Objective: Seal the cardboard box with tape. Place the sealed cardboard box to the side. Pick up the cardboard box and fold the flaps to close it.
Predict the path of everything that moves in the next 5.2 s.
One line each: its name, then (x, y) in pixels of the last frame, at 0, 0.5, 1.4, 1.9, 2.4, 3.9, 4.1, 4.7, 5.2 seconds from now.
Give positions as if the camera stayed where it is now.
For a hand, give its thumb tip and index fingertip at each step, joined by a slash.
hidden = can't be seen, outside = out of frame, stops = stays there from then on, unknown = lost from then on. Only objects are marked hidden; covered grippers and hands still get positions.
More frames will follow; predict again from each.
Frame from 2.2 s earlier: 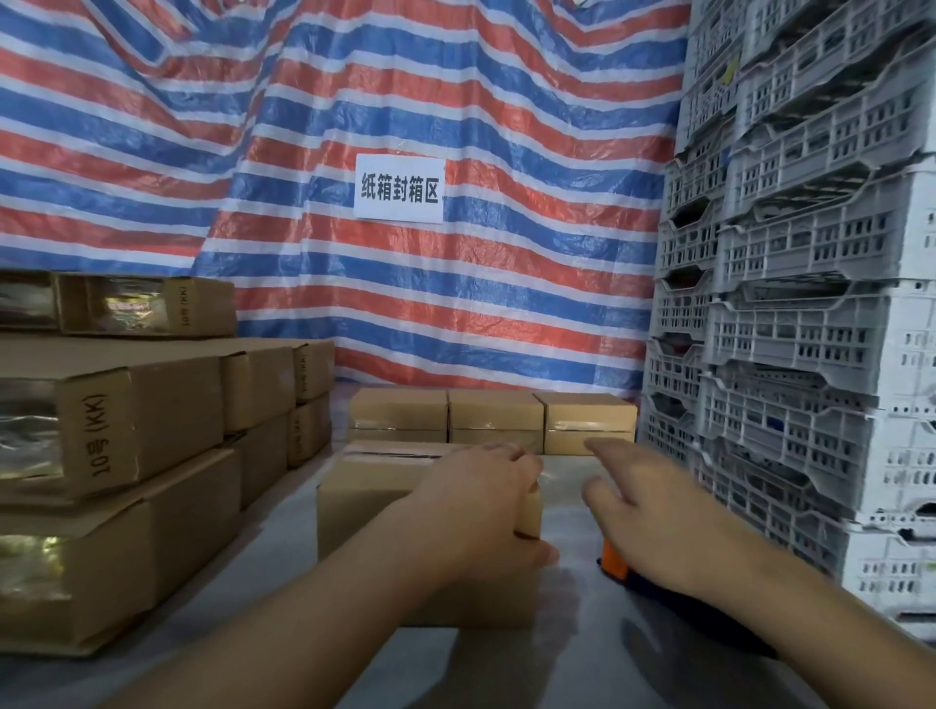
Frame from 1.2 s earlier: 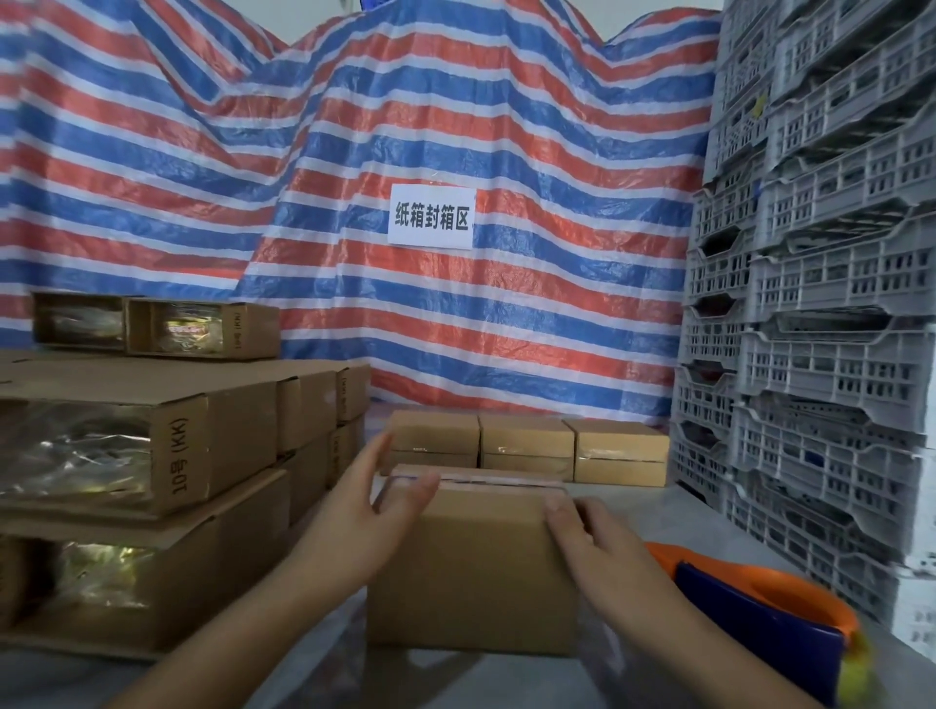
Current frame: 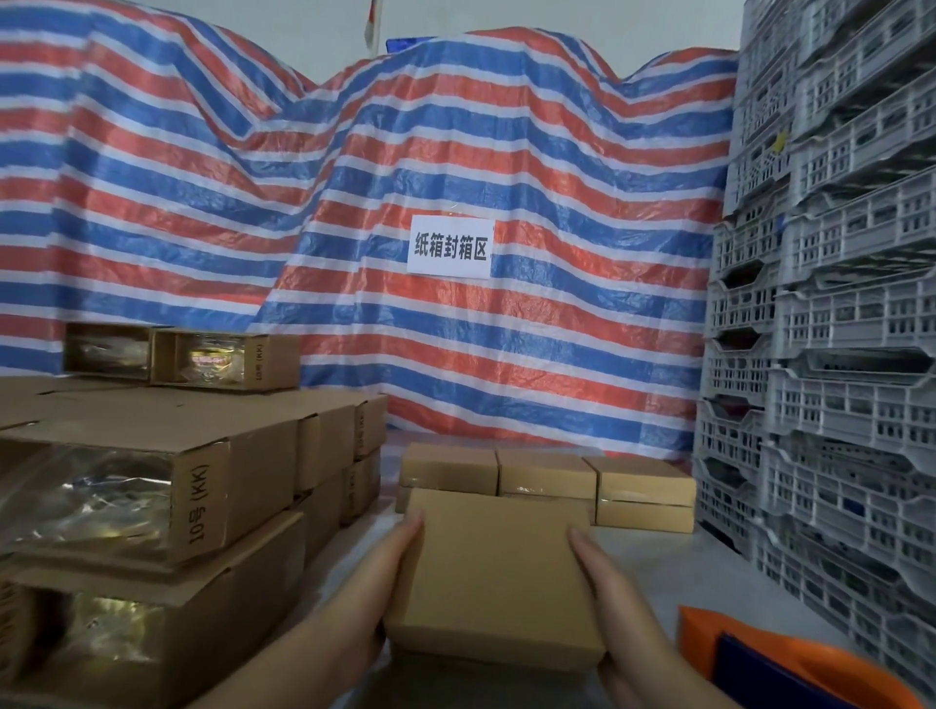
small brown cardboard box: (494, 585) (478, 418) (453, 433) stops
small brown cardboard box: (224, 360) (224, 360) (224, 360) (224, 360) (224, 360) (224, 360) (231, 363) (244, 323) (387, 354)
left hand: (426, 516)/(432, 525) (438, 368)/(439, 387) (419, 385)/(419, 410) (409, 381)/(414, 402) (428, 330)/(431, 351) (205, 328)/(213, 301) (212, 337)/(227, 308) (244, 257)/(245, 266) (322, 250)/(329, 271)
right hand: (561, 526)/(549, 545) (533, 378)/(517, 392) (490, 403)/(485, 410) (505, 402)/(498, 409) (534, 361)/(518, 380) (221, 329)/(257, 295) (221, 342)/(241, 321) (293, 265)/(288, 273) (457, 256)/(451, 254)

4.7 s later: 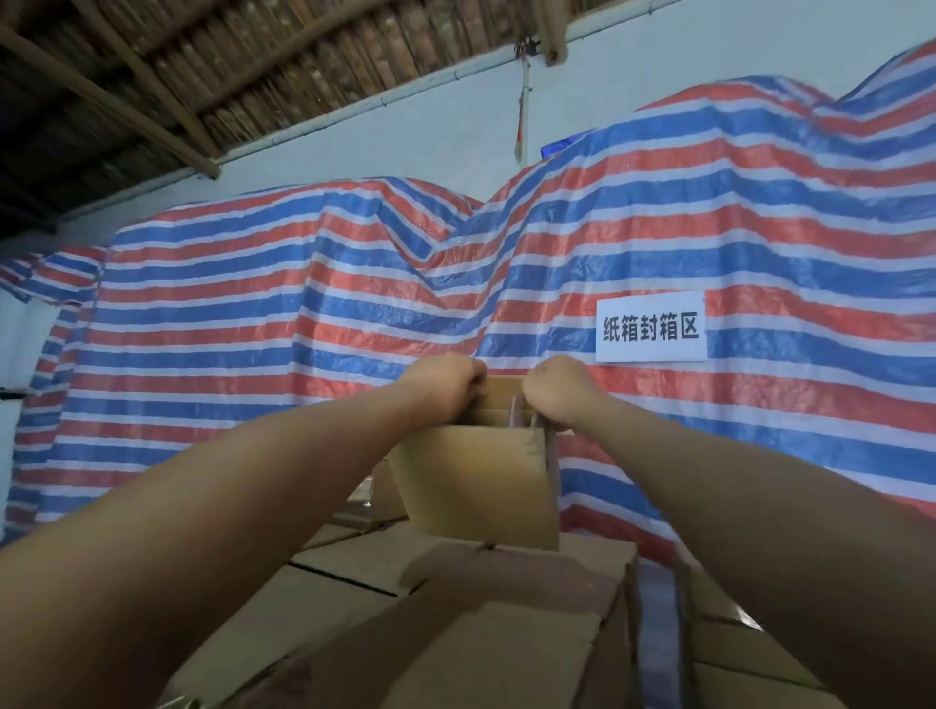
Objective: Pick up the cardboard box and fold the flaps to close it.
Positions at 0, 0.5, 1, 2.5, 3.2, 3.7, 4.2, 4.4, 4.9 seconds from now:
small brown cardboard box: (480, 465) (844, 592) outside hidden outside outside hidden hidden hidden
left hand: (478, 384)/(477, 393) (688, 394)/(682, 423) outside outside outside unknown
right hand: (533, 387)/(531, 400) outside unknown

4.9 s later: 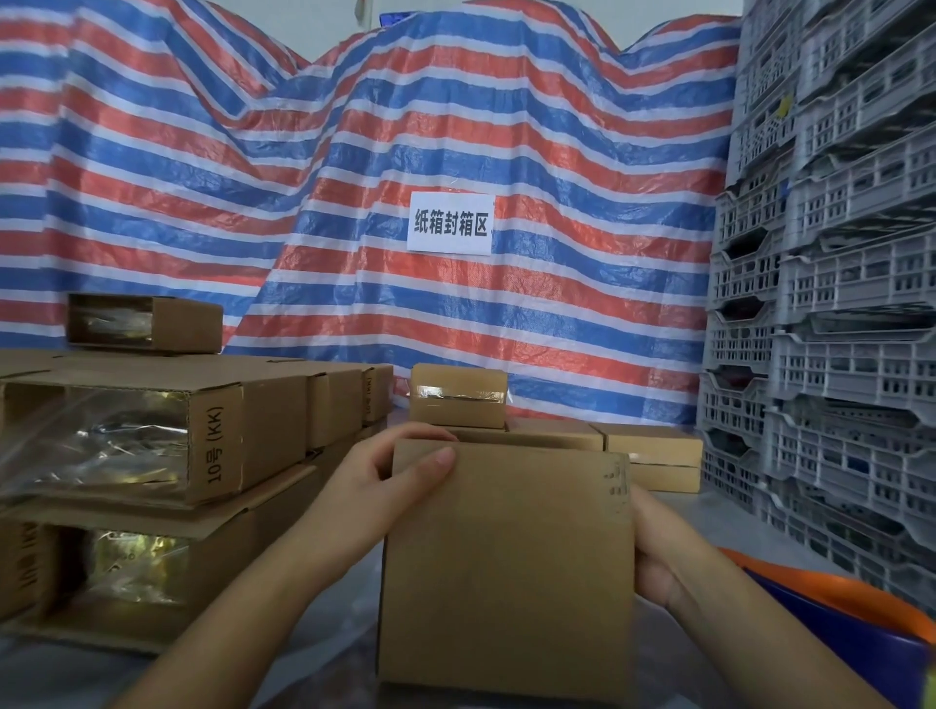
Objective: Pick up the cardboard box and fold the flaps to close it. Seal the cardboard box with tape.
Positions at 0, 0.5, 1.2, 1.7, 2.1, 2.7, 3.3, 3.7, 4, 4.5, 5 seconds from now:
small brown cardboard box: (507, 567) (502, 574) (505, 574) (506, 586) (506, 586) (505, 596) (501, 592) (501, 597) (503, 598) (503, 577) (503, 577)
orange and blue tape dispenser: (845, 626) (845, 626) (845, 626) (845, 626) (845, 626) (845, 626) (845, 626) (815, 645) (722, 496) (485, 361) (445, 367)
left hand: (448, 451)/(471, 437) (442, 472)/(448, 430) (439, 485)/(448, 435) (442, 485)/(441, 480) (478, 467)/(472, 456) (560, 545)/(544, 468) (562, 543)/(541, 472) (574, 539)/(540, 473) (549, 459)/(549, 474) (457, 387)/(497, 448) (424, 324)/(465, 389)
right hand: (560, 470)/(566, 502) (571, 456)/(537, 466) (555, 479)/(540, 438) (565, 476)/(540, 479) (559, 488)/(541, 485) (542, 451)/(513, 448) (666, 499)/(713, 509) (715, 584)/(798, 611) (676, 433)/(726, 504) (533, 310)/(525, 373) (513, 338)/(510, 378)

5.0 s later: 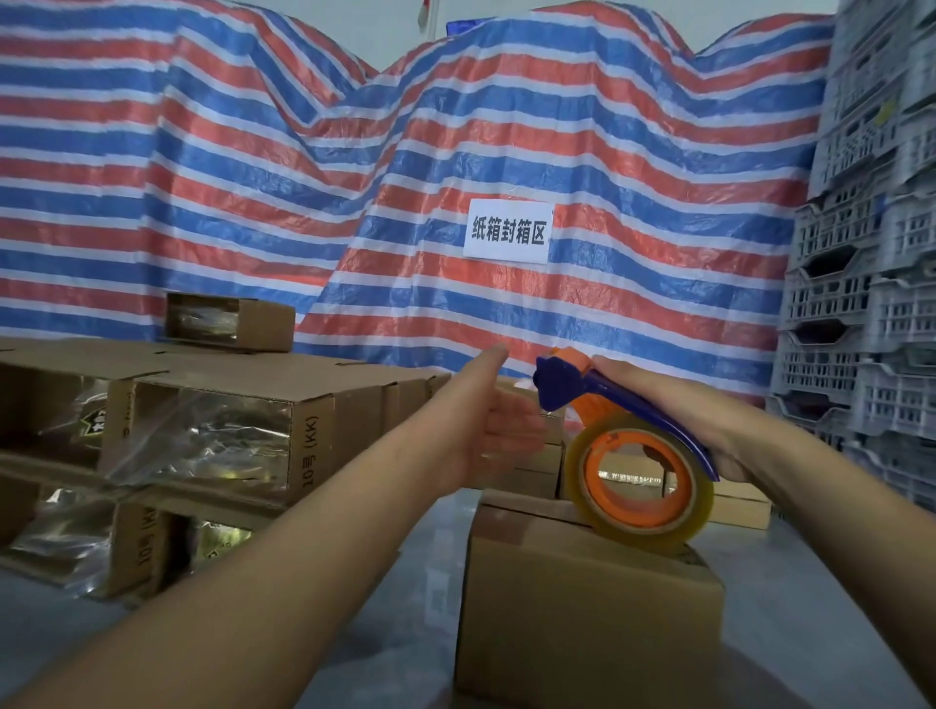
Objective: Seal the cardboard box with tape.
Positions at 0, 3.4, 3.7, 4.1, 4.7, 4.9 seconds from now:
small brown cardboard box: (588, 607) (588, 607) (598, 619) (600, 625) (588, 618) (601, 617)
orange and blue tape dispenser: (629, 450) (614, 497) (618, 499) (632, 495) (827, 556) (861, 559)
left hand: (509, 349)/(546, 416) (454, 499)/(446, 529) (514, 471)/(500, 504) (513, 482)/(493, 512) (511, 483)/(483, 523) (584, 439)/(546, 463)
right hand: (605, 372)/(590, 406) (549, 434)/(579, 460) (548, 431)/(576, 455) (540, 429)/(573, 455) (673, 467)/(708, 513) (679, 462)/(703, 509)

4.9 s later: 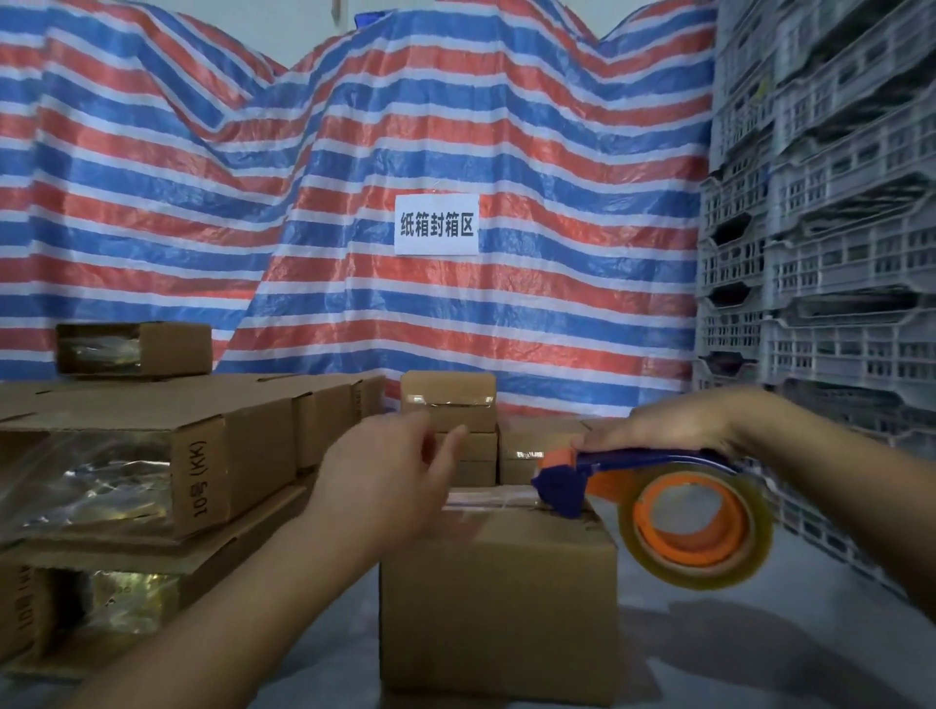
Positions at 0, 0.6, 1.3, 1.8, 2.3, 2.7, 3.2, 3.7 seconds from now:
orange and blue tape dispenser: (665, 509) (775, 501) (848, 535) (784, 581) (820, 634) stops
left hand: (472, 427)/(446, 455) (561, 557)/(530, 479) (640, 576)/(614, 482) (647, 581)/(630, 488) (647, 578)/(625, 488) (581, 512)/(578, 453) (400, 486)/(410, 478) (361, 491)/(398, 510)
right hand: (573, 436)/(602, 477) (653, 444)/(690, 480) (693, 460)/(725, 508) (674, 545)/(754, 550) (692, 483)/(712, 489) (558, 452)/(543, 456) (563, 487)/(567, 481) (628, 511)/(606, 524)

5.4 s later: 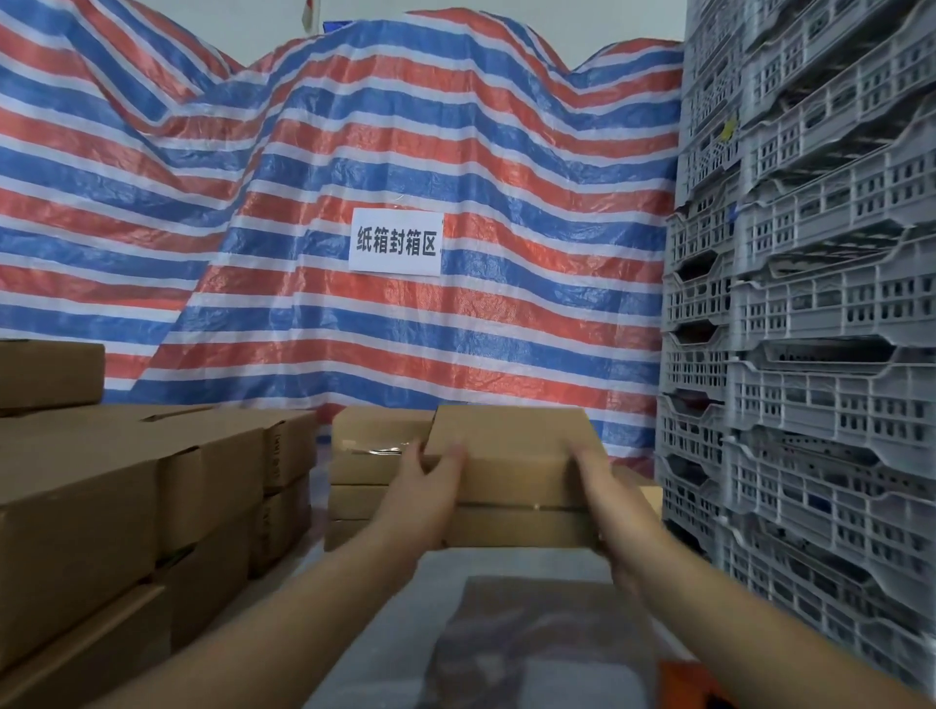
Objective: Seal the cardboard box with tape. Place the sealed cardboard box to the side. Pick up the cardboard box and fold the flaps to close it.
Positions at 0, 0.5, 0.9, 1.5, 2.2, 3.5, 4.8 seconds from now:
small brown cardboard box: (512, 477) (507, 415) (500, 447) stops
small brown cardboard box: (47, 374) (47, 374) (47, 374) (47, 374) (47, 374) (34, 401) (293, 337)
left hand: (458, 436)/(428, 431) (498, 417)/(463, 382) (488, 444)/(448, 423) (474, 392)/(442, 385) (310, 554)/(307, 605) outside (244, 169)/(194, 169)
right hand: (570, 444)/(569, 460) (549, 384)/(548, 405) (538, 412)/(538, 432) (555, 400)/(570, 413) (413, 566)/(407, 654) outside/(66, 313) (258, 191)/(203, 186)

